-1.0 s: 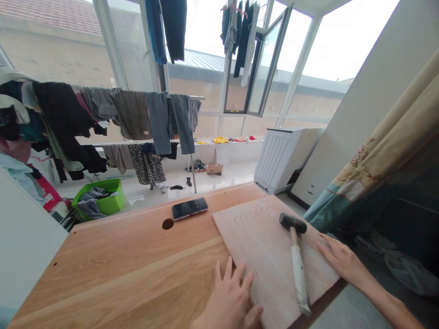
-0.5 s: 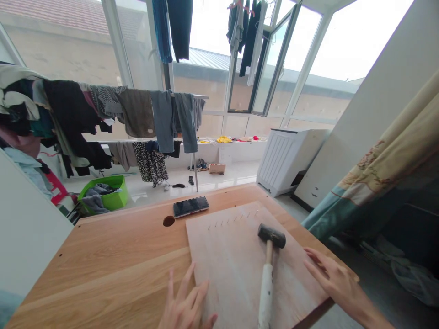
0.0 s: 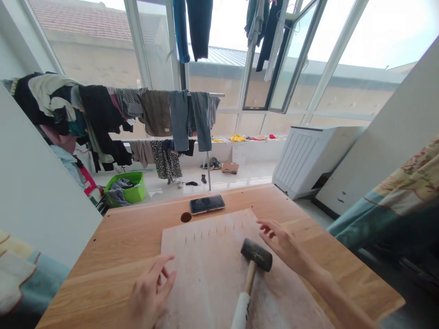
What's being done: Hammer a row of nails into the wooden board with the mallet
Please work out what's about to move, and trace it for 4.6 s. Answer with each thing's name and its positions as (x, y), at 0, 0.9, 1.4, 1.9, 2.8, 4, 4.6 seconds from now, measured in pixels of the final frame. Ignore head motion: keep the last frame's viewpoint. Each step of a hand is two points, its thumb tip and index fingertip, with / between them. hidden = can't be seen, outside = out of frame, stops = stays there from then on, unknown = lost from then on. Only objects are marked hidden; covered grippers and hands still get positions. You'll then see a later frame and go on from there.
small steel nail: hidden hidden hidden hidden (214, 267) (214, 267) (220, 242)
left hand: (172, 272)/(173, 260) (201, 233)/(204, 232) (212, 228)/(215, 227) (204, 233)/(206, 234) unknown
right hand: (261, 234)/(255, 226) (228, 226)/(222, 229) (219, 226)/(214, 233) (216, 236)/(210, 242) (283, 273)/(274, 259) (280, 278)/(283, 287) (244, 277)/(252, 291)

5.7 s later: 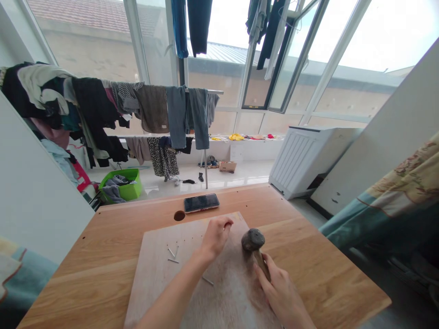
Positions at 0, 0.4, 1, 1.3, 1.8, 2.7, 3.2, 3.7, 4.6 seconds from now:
black rubber mallet with white grip: (261, 262) (261, 261) (259, 248) (249, 241) (258, 252) (262, 262) (261, 263) (241, 242) (251, 263)
small steel nail: (208, 281) (208, 281) (208, 281) (208, 281) (208, 281) (220, 224) (219, 227) stops
left hand: (230, 225)/(236, 226) (229, 228)/(234, 228) (230, 229)/(233, 224) (230, 230)/(235, 221) (229, 234)/(231, 222) (220, 227)/(225, 226) (220, 231)/(225, 231) (219, 231)/(224, 222) (203, 255)/(209, 246)
right hand: (257, 262)/(254, 257) (257, 263)/(254, 259) (250, 242)/(251, 251) (239, 235)/(242, 242) (246, 251)/(247, 253) (254, 262)/(252, 258) (252, 264)/(255, 274) (235, 240)/(234, 246) (242, 262)/(244, 273)

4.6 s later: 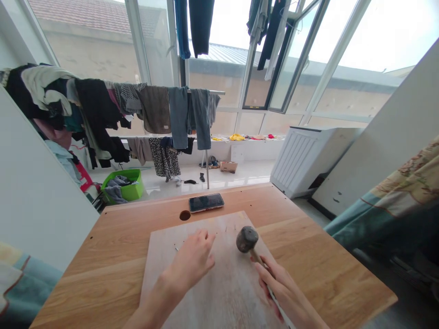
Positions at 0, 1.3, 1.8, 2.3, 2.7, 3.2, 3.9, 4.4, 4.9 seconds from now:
black rubber mallet with white grip: (259, 261) (257, 263) (234, 245) (249, 268) (252, 273) (253, 274) (252, 274) (250, 270) (223, 245)
small steel nail: hidden (201, 274) (201, 274) (203, 257) (205, 244) (207, 230) (211, 228) (208, 230) (206, 231)
left hand: (210, 254)/(216, 245) (217, 233)/(220, 232) (216, 234)/(221, 225) (204, 264)/(213, 260) (210, 286)/(215, 285) (208, 235)/(212, 237) (202, 232)/(209, 239) (207, 236)/(212, 229) (206, 236)/(211, 230)
right hand: (251, 261)/(252, 272) (251, 264)/(246, 268) (229, 244)/(231, 255) (244, 269)/(244, 274) (251, 301)/(249, 283) (251, 294)/(249, 283) (251, 296)/(248, 280) (246, 281)/(244, 278) (218, 246)/(217, 251)

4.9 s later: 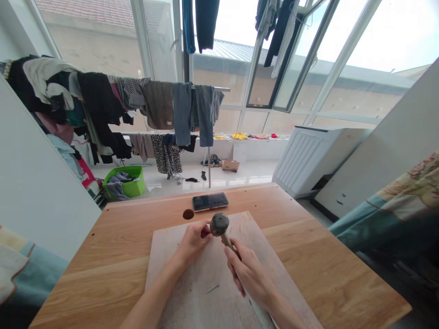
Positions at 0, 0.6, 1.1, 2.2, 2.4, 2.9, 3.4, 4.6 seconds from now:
black rubber mallet with white grip: (229, 247) (241, 255) (255, 265) (232, 253) (227, 248) (220, 247) (227, 255) (236, 272)
small steel nail: (213, 289) (213, 289) hidden (202, 233) (202, 233) (201, 234) (203, 237) (203, 237)
small steel nail: (182, 251) (182, 251) (182, 251) hidden hidden hidden hidden (192, 252)
left hand: (210, 236)/(216, 231) (212, 244)/(214, 237) (221, 285)/(226, 286) (202, 236)/(207, 236) (201, 236)/(206, 233) (200, 238)/(207, 227) (194, 242)/(199, 235) (188, 255)/(192, 253)
right hand: (224, 247)/(223, 252) (233, 254)/(231, 258) (249, 267)/(249, 277) (228, 255)/(224, 256) (223, 248)/(220, 250) (214, 248)/(213, 253) (222, 257)/(219, 258) (232, 277)/(231, 270)

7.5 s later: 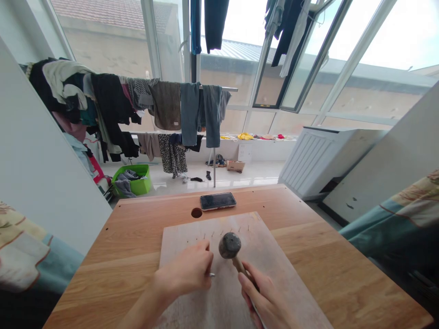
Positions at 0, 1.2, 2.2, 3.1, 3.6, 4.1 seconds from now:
black rubber mallet with white grip: (240, 268) (240, 268) (212, 251) (240, 270) (238, 268) (205, 247)
small steel nail: (212, 275) (212, 275) (212, 275) (185, 239) stops
left hand: (204, 280)/(207, 277) (195, 238)/(201, 241) (192, 239)/(196, 231) (180, 245)/(184, 251) (184, 240)/(189, 240) (185, 241)/(188, 238)
right hand: (236, 271)/(232, 273) (237, 271)/(233, 269) (208, 250)/(204, 253) (237, 274)/(232, 274) (235, 273)/(231, 271) (199, 249)/(199, 256)

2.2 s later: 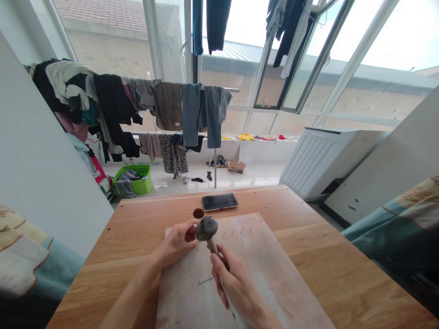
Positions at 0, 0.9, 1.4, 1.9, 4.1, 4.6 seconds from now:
pale wooden board: (228, 279) (228, 279) (228, 279) (228, 279) (321, 278) (279, 278)
black rubber mallet with white grip: (215, 251) (243, 271) (241, 269) (208, 248) (346, 265) (346, 265)
small steel nail: (205, 281) (188, 240) (190, 238) (188, 239) hidden (237, 231)
left hand: (195, 240)/(199, 231) (182, 245)/(187, 251) (187, 240)/(192, 240) (187, 241)/(191, 238) (295, 309)/(290, 280) (231, 301)/(236, 283)
right hand: (211, 251)/(208, 254) (240, 275)/(235, 275) (238, 274)/(234, 272) (202, 249)/(202, 256) (392, 275)/(383, 268) (354, 286)/(343, 274)

